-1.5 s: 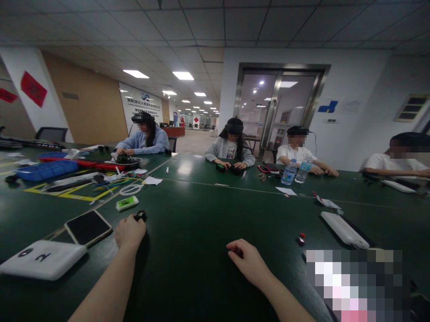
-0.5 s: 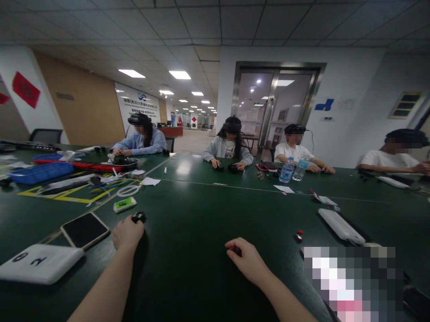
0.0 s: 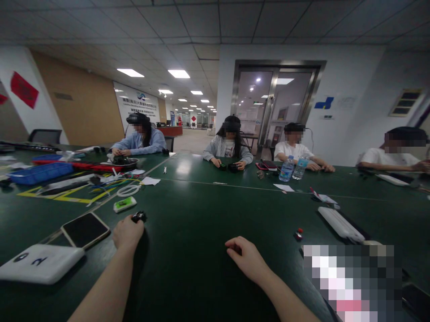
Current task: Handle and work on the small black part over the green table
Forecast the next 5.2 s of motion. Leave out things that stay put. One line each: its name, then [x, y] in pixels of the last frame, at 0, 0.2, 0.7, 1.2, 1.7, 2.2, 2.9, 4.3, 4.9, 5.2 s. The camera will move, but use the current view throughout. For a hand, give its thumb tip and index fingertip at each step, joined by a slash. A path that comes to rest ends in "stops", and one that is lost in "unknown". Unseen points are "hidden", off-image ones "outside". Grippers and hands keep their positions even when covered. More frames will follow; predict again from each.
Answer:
small black plastic device: [138, 216] [139, 216] [141, 216] [146, 216] [211, 244] [212, 248] [213, 247] [210, 251] stops
tiny metal-tipped USB dongle: hidden hidden hidden hidden hidden [240, 220] [252, 227] [256, 227] [216, 251] [216, 252]
left hand: [140, 220]/[133, 217] [141, 218]/[133, 217] [142, 219]/[134, 216] [148, 220]/[143, 218] [207, 249]/[211, 238] [211, 258]/[219, 243] stops
right hand: [230, 252]/[225, 246] [230, 252]/[225, 246] [230, 251]/[225, 246] [234, 243]/[229, 235] [229, 242]/[226, 233] [239, 229]/[239, 225] [253, 226]/[255, 224] [256, 226]/[256, 227] [218, 256]/[212, 251] [219, 258]/[212, 253]

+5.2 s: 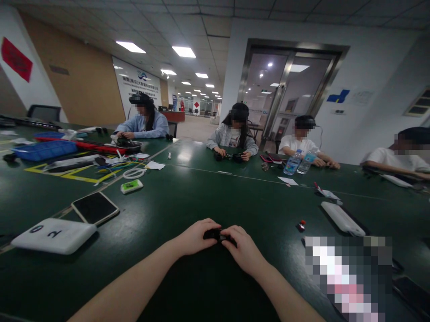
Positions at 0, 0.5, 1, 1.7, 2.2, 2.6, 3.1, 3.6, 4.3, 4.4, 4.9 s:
small black plastic device: [215, 234] [217, 237] [153, 197] [142, 199] stops
left hand: [216, 243]/[224, 230] [215, 244]/[224, 239] [153, 201]/[156, 197] [140, 199]/[140, 195] stops
right hand: [225, 242]/[219, 237] [223, 245]/[219, 237] [242, 228]/[239, 225] [241, 231]/[236, 228] stops

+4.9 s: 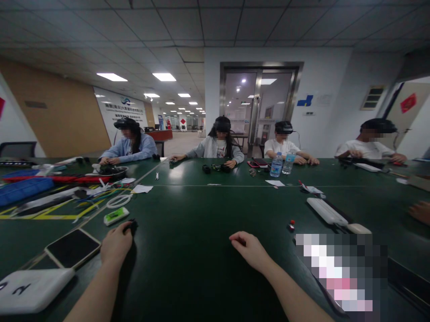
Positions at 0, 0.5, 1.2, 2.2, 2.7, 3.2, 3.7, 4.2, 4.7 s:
small black plastic device: [132, 226] [133, 225] [131, 226] [131, 225] [131, 226] [131, 226] [136, 225] [141, 225] [209, 252]
right hand: [234, 243]/[229, 240] [234, 243]/[229, 240] [234, 243]/[229, 239] [234, 243]/[229, 240] [234, 243]/[229, 240] [234, 243]/[229, 240] [234, 243]/[229, 240] [234, 243]/[229, 240] [217, 266]/[213, 250]

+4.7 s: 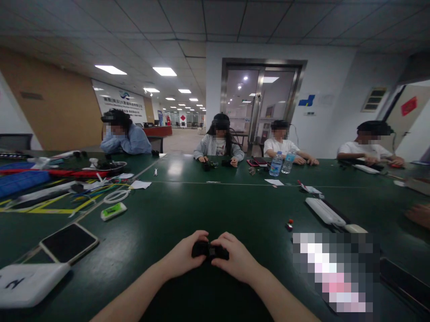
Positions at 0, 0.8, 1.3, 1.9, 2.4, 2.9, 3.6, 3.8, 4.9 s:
small black plastic device: [207, 250] [203, 247] [205, 249] [205, 248] [205, 249] [203, 249] [203, 250] [204, 252] [130, 223]
tiny metal-tipped USB dongle: hidden [214, 246] [248, 218] [248, 219] [241, 219] [214, 248] hidden hidden hidden
left hand: [203, 259]/[210, 236] [205, 258]/[210, 237] [204, 259]/[212, 242] [204, 258]/[213, 242] [204, 259]/[213, 243] [204, 258]/[211, 239] [204, 258]/[210, 247] [204, 259]/[212, 251] [126, 225]/[126, 218]
right hand: [215, 264]/[211, 248] [216, 249]/[212, 246] [249, 219]/[249, 216] [249, 219]/[248, 218] [241, 223]/[241, 217] [214, 254]/[209, 249] [213, 255]/[207, 249] [213, 255]/[207, 250] [230, 239]/[226, 234]

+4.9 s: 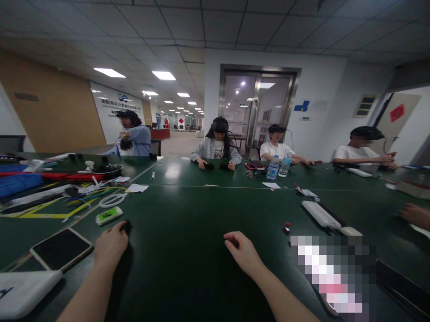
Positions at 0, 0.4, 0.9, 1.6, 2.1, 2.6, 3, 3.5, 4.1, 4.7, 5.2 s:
small black plastic device: [126, 227] [125, 227] [125, 228] [126, 227] [124, 228] [208, 244] [210, 253] stops
left hand: [121, 229]/[122, 223] [122, 229]/[122, 223] [123, 228]/[122, 223] [122, 229]/[122, 223] [121, 228]/[122, 223] [202, 248]/[208, 239] [208, 261]/[213, 243] [209, 261]/[216, 248] stops
right hand: [228, 243]/[223, 238] [228, 243]/[223, 238] [228, 244]/[223, 238] [228, 244]/[223, 238] [228, 244]/[224, 238] [228, 242]/[223, 236] [216, 263]/[212, 251] [238, 224]/[239, 220] [244, 221]/[245, 219] stops

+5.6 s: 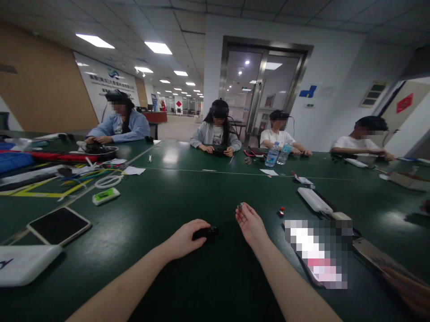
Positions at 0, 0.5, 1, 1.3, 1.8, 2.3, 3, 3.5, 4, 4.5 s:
tiny metal-tipped USB dongle: [240, 207] [239, 208] [238, 207] [239, 206] [239, 207] [240, 208] [237, 209] [237, 210] [211, 231] hidden
right hand: [242, 205]/[243, 204] [241, 208]/[242, 204] [240, 207]/[240, 205] [240, 208]/[240, 205] [239, 208]/[240, 205] [241, 207]/[240, 207] [238, 209]/[239, 207] [238, 209]/[239, 206] [212, 237]/[207, 230] [213, 239]/[206, 233]

